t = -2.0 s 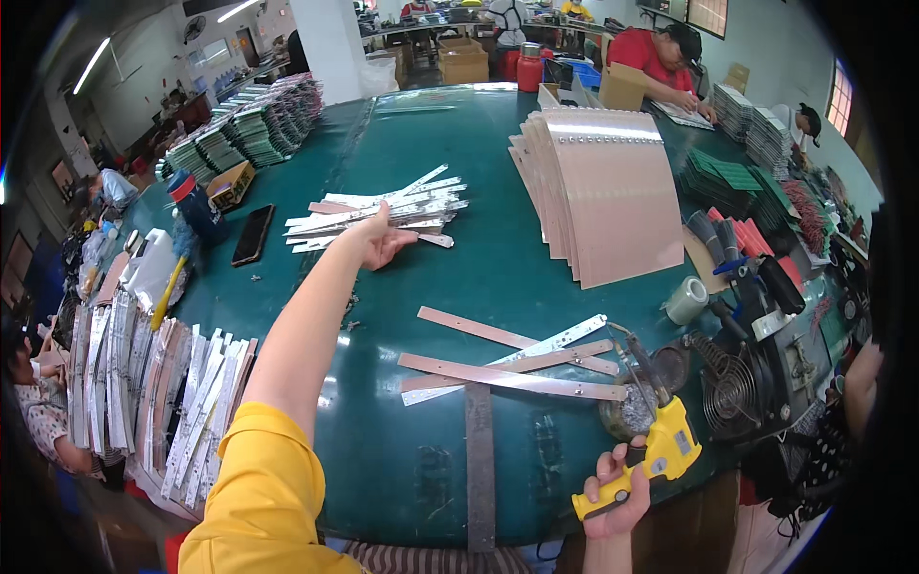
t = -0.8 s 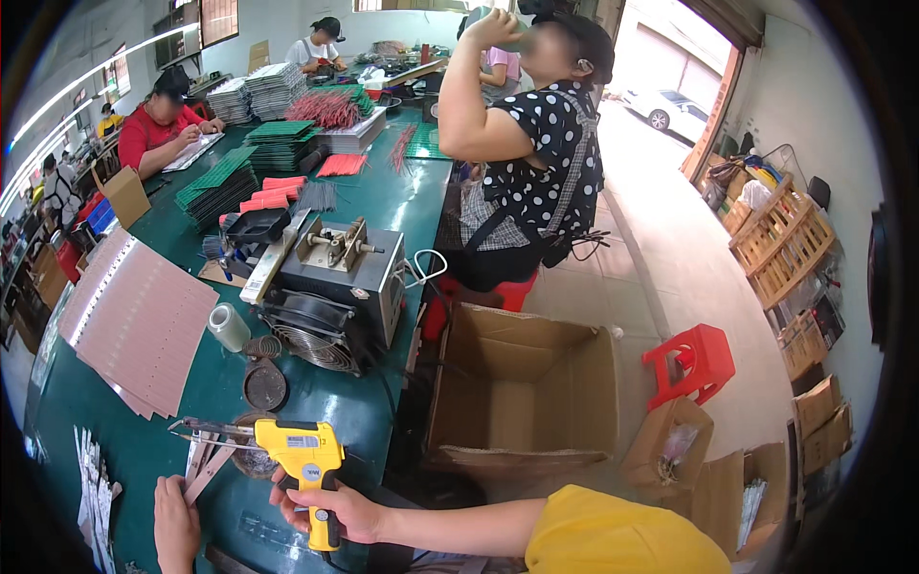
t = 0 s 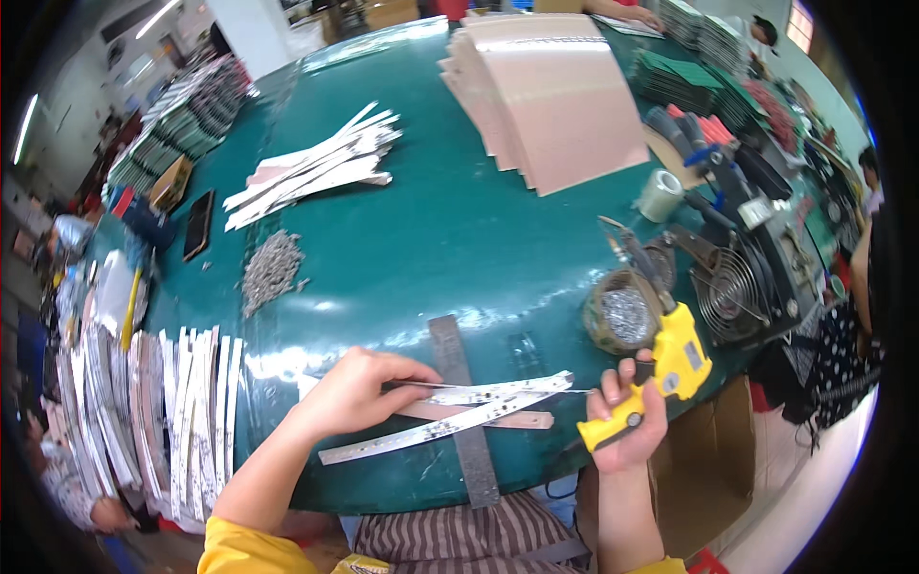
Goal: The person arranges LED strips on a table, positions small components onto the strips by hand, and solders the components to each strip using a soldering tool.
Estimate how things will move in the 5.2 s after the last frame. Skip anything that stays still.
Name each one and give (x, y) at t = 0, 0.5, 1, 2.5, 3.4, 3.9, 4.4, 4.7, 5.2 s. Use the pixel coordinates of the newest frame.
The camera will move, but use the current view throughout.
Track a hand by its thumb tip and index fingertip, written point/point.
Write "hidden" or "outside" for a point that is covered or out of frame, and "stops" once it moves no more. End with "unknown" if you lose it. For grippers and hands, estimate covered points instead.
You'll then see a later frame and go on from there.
yellow soldering gun: (675, 359) (679, 359) (684, 365) (681, 414) (656, 448) stops
white LED strip with copper back: (467, 389) (461, 369) (438, 362) stops
white LED strip with copper back: (452, 396) (434, 387) stops
white LED strip with copper back: (452, 423) (443, 426) (443, 426) (422, 446) (423, 428) stops
left hand: (419, 391)/(429, 379) (414, 385)/(421, 374) (403, 423)/(415, 408) (380, 458)/(396, 435) (294, 299)/(288, 291) (301, 301)/(298, 292) (302, 312)/(302, 302) (302, 313)/(302, 301) (305, 314)/(300, 308)
right hand: (653, 384)/(647, 349) (659, 385)/(650, 349) (661, 402)/(653, 354) (661, 450)/(640, 410) (632, 492)/(605, 437) (633, 489)/(604, 432) (630, 493)/(605, 436) stops

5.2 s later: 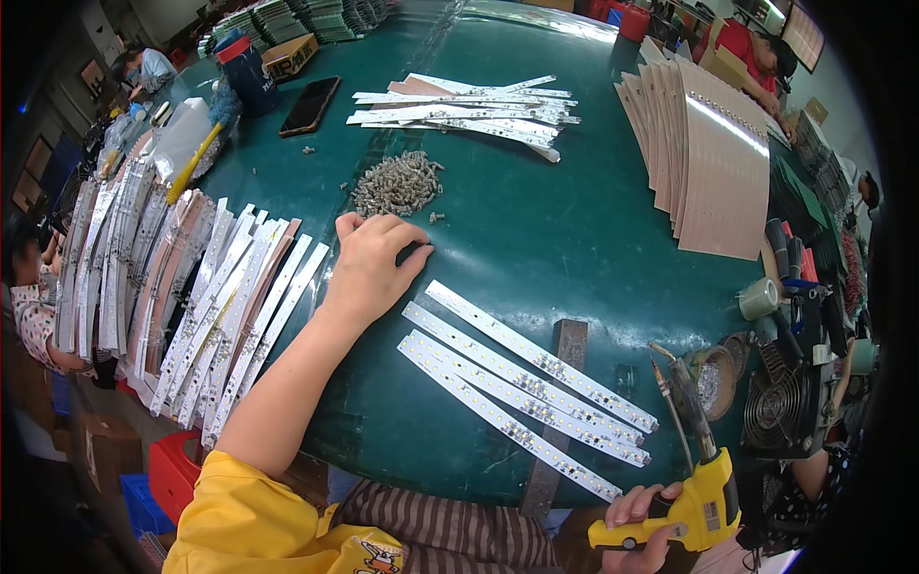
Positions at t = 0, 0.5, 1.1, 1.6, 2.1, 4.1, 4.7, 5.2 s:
yellow soldering gun: (704, 504) (702, 506) (646, 545) (641, 547) (637, 547) (627, 537) (654, 536) (686, 512)
small gray component: (431, 245) (426, 243) (505, 433) (505, 430) (505, 429) (499, 431) (499, 432) (467, 437)
left hand: (419, 250)/(417, 242) (419, 252)/(418, 245) (490, 440)/(494, 431) (491, 437)/(492, 430) (491, 441)/(496, 435) (490, 441)/(485, 436) (491, 442)/(487, 436) (447, 332)/(441, 317)
right hand: (669, 539)/(667, 481) (667, 542)/(664, 485) (584, 568)/(591, 527) (586, 569)/(578, 529) (580, 564)/(581, 528) (575, 556)/(576, 536) (601, 563)/(598, 528) (652, 523)/(651, 489)

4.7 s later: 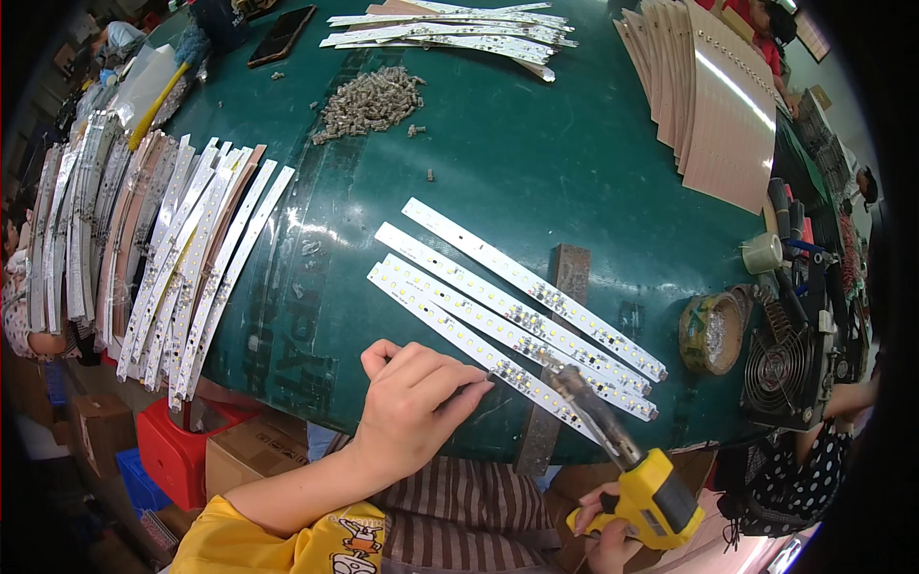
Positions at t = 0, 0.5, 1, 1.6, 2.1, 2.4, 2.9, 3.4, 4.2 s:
yellow soldering gun: (656, 499) (689, 474) (658, 484) (644, 497) (624, 497) (632, 499) (635, 498) (621, 498) (624, 494)
small gray component: (490, 376) (451, 381) stops
small gray component: (429, 175) (429, 175) (425, 173) (481, 284) (507, 354) stops
left hand: (479, 389)/(476, 381) (428, 259)/(420, 241) (414, 180)/(406, 172) (466, 284)/(463, 279) (494, 363)/(498, 355) (493, 363)/(497, 358) (499, 361)/(496, 350) (497, 358)/(490, 354) (492, 362)/(491, 354)
right hand: (601, 528)/(595, 487) (654, 485)/(651, 446) (604, 474)/(574, 463) (576, 519)/(566, 479) (568, 522)/(570, 474) (584, 525)/(568, 477) (583, 526)/(576, 478) (562, 514)/(566, 483) (564, 509)/(567, 484)

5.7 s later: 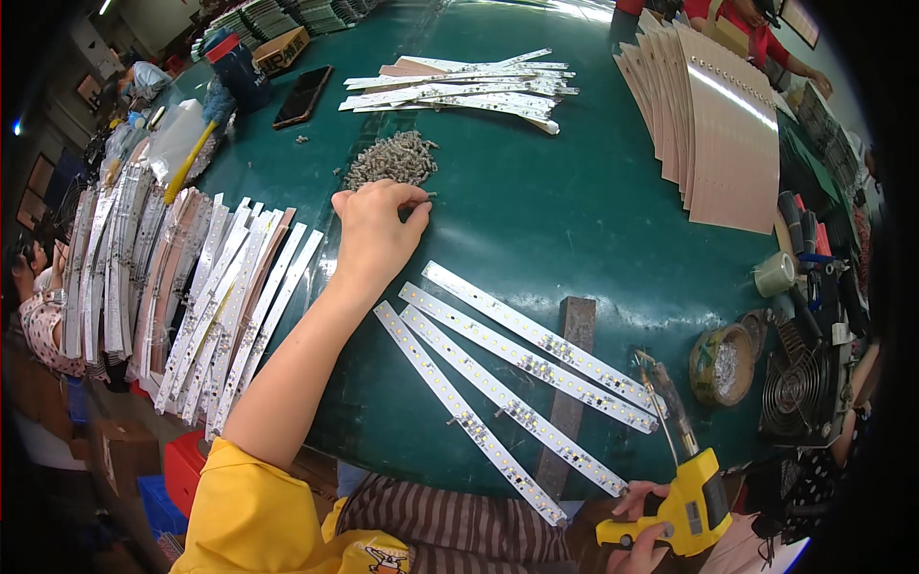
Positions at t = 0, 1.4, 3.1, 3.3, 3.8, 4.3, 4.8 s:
yellow soldering gun: (694, 502) (699, 496) (664, 512) (665, 512) (660, 508) (639, 496) (643, 493)
small gray component: hidden (424, 184) (521, 379) stops
left hand: (421, 206)/(418, 193) (415, 190)/(413, 177) (514, 381)/(507, 373) (515, 382)/(512, 372) (504, 385)/(508, 374) (508, 380)/(502, 378) (507, 378)/(502, 375)
right hand: (646, 522)/(645, 488) (656, 522)/(655, 486) (614, 544)/(597, 504) (615, 544)/(598, 504) (609, 538)/(594, 503) (582, 525)/(581, 506) (585, 522)/(586, 498)

